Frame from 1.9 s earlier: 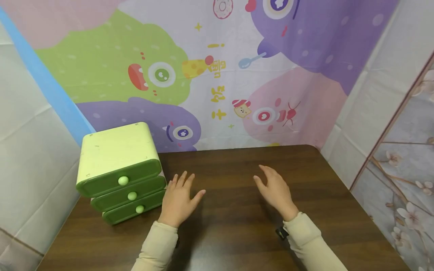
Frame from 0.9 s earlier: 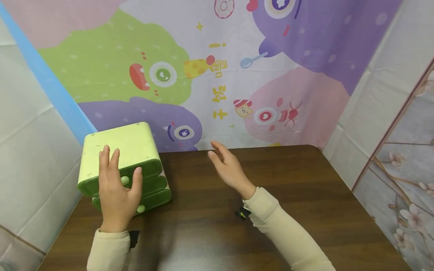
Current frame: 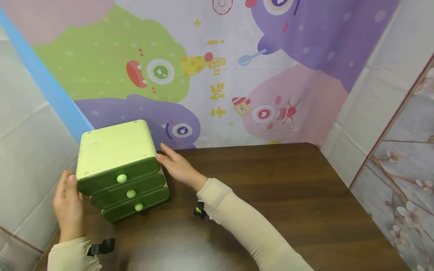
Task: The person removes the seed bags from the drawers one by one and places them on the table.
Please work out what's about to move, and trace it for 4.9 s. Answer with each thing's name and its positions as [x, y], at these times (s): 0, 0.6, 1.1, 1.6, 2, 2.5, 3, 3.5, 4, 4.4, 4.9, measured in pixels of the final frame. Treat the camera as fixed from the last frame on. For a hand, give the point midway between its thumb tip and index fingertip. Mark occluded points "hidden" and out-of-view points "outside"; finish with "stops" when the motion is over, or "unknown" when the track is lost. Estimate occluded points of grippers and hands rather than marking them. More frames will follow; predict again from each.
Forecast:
green three-drawer organizer: [121, 167] [121, 167] [122, 167] [132, 167] [148, 165] [171, 164] [193, 162] [207, 161] [216, 160] stops
green drawer with round knob: [120, 175] [120, 175] [122, 175] [132, 176] [148, 174] [172, 173] [194, 172] [207, 172] [217, 170] stops
left hand: [75, 171] [80, 171] [83, 170] [96, 169] [112, 166] [138, 162] [160, 159] [174, 157] [184, 155] stops
right hand: [160, 148] [155, 151] [156, 152] [166, 152] [181, 152] [204, 153] [224, 156] [237, 157] [246, 157] stops

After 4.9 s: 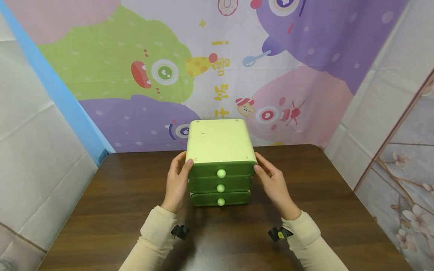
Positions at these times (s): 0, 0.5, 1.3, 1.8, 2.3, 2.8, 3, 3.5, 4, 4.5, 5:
green drawer with round knob: [221, 171] [221, 171] [221, 171] [221, 171] [221, 171] [221, 171] [221, 171] [221, 172] [221, 179] [222, 184] [223, 187]
right hand: [251, 158] [251, 156] [240, 165] [224, 177] [220, 177] [217, 175] [217, 174] [217, 176] [218, 183] [219, 192] [221, 200]

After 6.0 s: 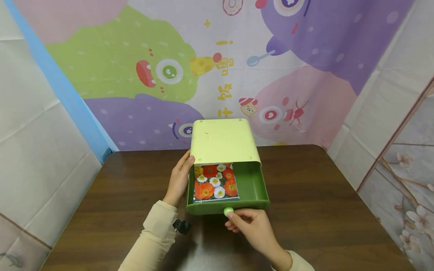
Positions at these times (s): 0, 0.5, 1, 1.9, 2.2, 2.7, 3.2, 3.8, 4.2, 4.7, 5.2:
right hand: [224, 211] [224, 217] [225, 222] [236, 217] [248, 206] [240, 183] [222, 182] [217, 187] [218, 192] [218, 189] [218, 184]

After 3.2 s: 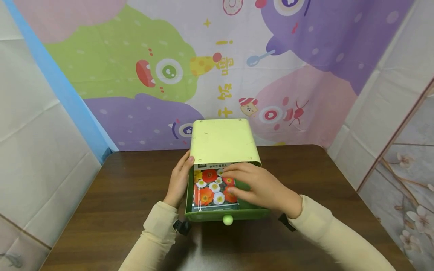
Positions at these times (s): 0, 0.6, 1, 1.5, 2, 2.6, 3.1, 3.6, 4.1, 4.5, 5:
right hand: [222, 182] [217, 187] [218, 193] [218, 189] [218, 185] [218, 179] [222, 175] [226, 173] [228, 174] [226, 181] [228, 176]

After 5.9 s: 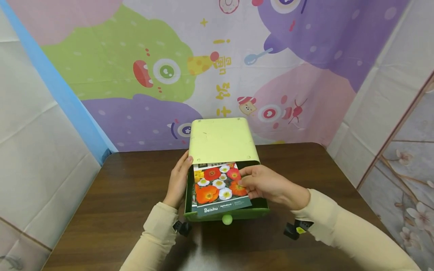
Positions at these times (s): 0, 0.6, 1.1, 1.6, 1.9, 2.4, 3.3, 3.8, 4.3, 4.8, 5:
seed packet with orange and white poppies: [220, 188] [229, 199] [238, 191] [253, 157] [268, 146] [279, 147] [275, 170] [274, 173] stops
right hand: [232, 179] [239, 185] [248, 177] [267, 154] [282, 145] [287, 148] [282, 169] [282, 175] stops

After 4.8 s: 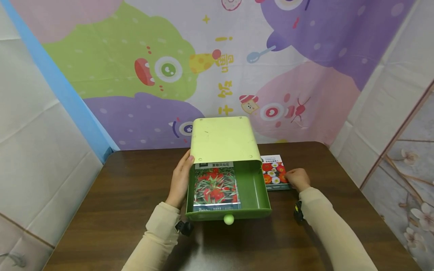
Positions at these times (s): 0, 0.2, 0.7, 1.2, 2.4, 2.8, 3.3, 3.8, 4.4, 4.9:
right hand: [281, 175] [282, 174] [282, 169] [277, 152] [230, 179] [223, 188] [221, 190] [223, 189] [220, 189] [221, 185]

